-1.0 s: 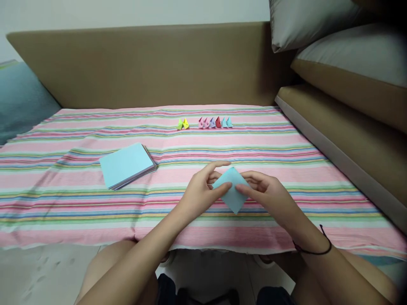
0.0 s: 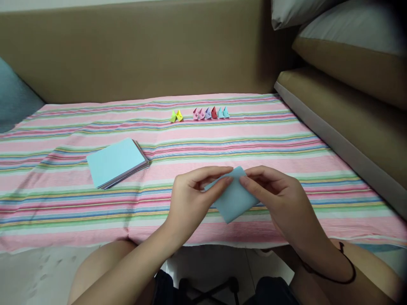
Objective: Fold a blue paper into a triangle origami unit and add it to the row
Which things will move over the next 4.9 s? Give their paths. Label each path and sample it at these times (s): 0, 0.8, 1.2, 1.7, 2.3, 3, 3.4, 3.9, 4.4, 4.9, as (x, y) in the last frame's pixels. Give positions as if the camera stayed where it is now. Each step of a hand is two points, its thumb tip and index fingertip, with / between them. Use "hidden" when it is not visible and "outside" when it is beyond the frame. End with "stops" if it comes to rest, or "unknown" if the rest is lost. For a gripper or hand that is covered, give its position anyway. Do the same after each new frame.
light blue paper sheet: (233, 196) (238, 199) (239, 198) (241, 198) (245, 188) (245, 186) (246, 187) (245, 190) (242, 193) (229, 173)
left hand: (232, 179)/(233, 171) (235, 185)/(238, 173) (235, 185)/(238, 174) (236, 185)/(237, 174) (231, 180)/(229, 171) (229, 178)/(230, 164) (229, 180)/(232, 169) (233, 182)/(230, 178) (232, 182)/(233, 176) (220, 167)/(218, 160)
right hand: (242, 179)/(238, 178) (247, 179)/(244, 175) (247, 178)/(244, 177) (248, 175)/(244, 178) (258, 170)/(256, 169) (258, 169)/(258, 168) (259, 169)/(259, 167) (255, 171)/(253, 171) (249, 172)/(244, 173) (228, 179)/(222, 177)

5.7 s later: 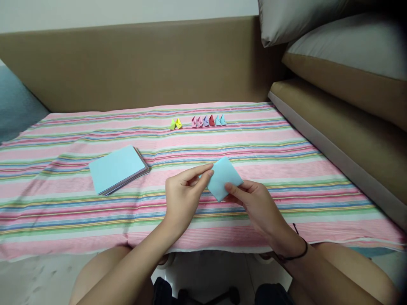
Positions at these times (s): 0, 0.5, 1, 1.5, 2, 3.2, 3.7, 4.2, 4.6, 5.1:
light blue paper sheet: (225, 178) (220, 176) (223, 178) (222, 176) (227, 176) (223, 200) (237, 184) (231, 189) (227, 183) (222, 175)
left hand: (213, 172)/(213, 165) (210, 171)/(208, 163) (212, 170)/(211, 164) (211, 170)/(210, 164) (220, 179)/(212, 180) (219, 185)/(225, 188) (207, 172)/(212, 170) (217, 182)/(219, 166) (215, 183)/(222, 174) (217, 180)/(214, 169)
right hand: (226, 183)/(221, 186) (236, 174)/(222, 177) (220, 183)/(214, 198) (215, 192)/(214, 202) (237, 174)/(238, 175) (227, 185)/(224, 193) (245, 171)/(240, 178) (235, 175)/(226, 173) (240, 173)/(235, 162) (237, 176)/(234, 160)

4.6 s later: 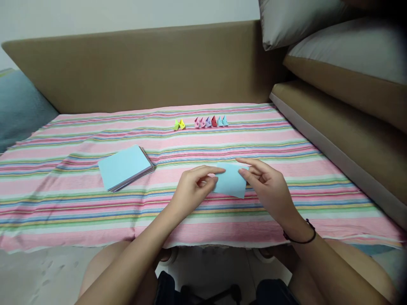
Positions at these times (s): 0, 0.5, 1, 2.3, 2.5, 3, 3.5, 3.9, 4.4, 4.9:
light blue paper sheet: (230, 180) (225, 172) (226, 173) (226, 163) (225, 166) (222, 170) (223, 170) (225, 167) (222, 162) (239, 236)
left hand: (218, 179)/(225, 171) (219, 177)/(217, 167) (220, 178)/(218, 168) (219, 175)/(218, 179) (219, 175)/(215, 166) (230, 185)/(224, 174) (224, 181)/(216, 179) (223, 180)/(214, 177) (218, 175)/(207, 157) (224, 251)/(224, 247)
right hand: (242, 170)/(236, 160) (239, 173)/(236, 158) (243, 172)/(237, 154) (236, 174)/(238, 179) (236, 175)/(238, 172) (233, 181)/(242, 158) (232, 180)/(235, 167) (233, 177)/(236, 168) (234, 175)/(249, 171) (257, 251)/(255, 224)

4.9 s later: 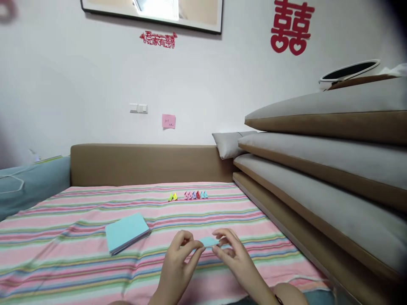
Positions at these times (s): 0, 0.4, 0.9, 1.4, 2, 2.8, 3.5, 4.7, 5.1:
light blue paper sheet: (208, 242) outside outside (205, 262) (218, 229) (212, 240) (210, 233) (205, 231) (207, 231)
left hand: (202, 248)/(202, 249) outside outside (200, 249)/(202, 255) (199, 220)/(201, 225) (208, 229)/(208, 236) (204, 225)/(206, 226) (202, 224)/(201, 230) (205, 223)/(204, 228)
right hand: (215, 247)/(215, 238) (220, 304)/outside outside (211, 244)/(210, 254) (224, 218)/(224, 226) (213, 225)/(214, 231) (214, 234)/(217, 246) unknown

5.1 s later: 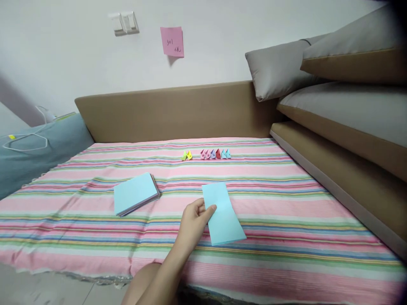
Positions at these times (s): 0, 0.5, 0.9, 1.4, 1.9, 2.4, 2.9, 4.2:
light blue paper sheet: (223, 213) (228, 212) (229, 218) (234, 240) (237, 251) (239, 252) (236, 250) (222, 234)
left hand: (220, 205)/(218, 206) (224, 209)/(223, 210) (220, 204)/(222, 205) (227, 224)/(228, 228) (236, 230)/(236, 234) (237, 232)/(239, 235) (238, 233)/(238, 236) (238, 266)/(232, 235)

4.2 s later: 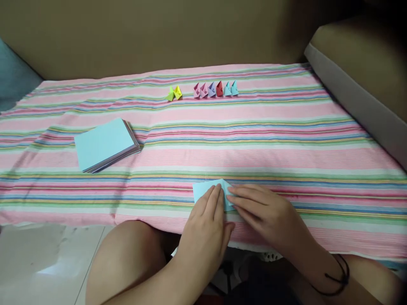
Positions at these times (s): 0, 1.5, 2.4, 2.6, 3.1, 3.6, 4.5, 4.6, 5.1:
light blue paper sheet: (215, 191) (233, 173) (236, 179) (238, 180) (239, 181) (237, 179) (237, 180) (236, 179) (234, 182)
left hand: (231, 222)/(226, 191) (234, 197)/(232, 192) (233, 197)/(236, 194) (234, 199)/(236, 196) (233, 197)/(236, 195) (232, 198)/(233, 195) (231, 197)/(232, 198) stops
right hand: (240, 204)/(225, 200) (238, 188)/(235, 177) (239, 191)/(239, 183) (239, 190)/(240, 185) (240, 190)/(241, 186) (236, 194)/(233, 191) (243, 190)/(236, 194) (245, 188)/(237, 193) (257, 177)/(245, 183)

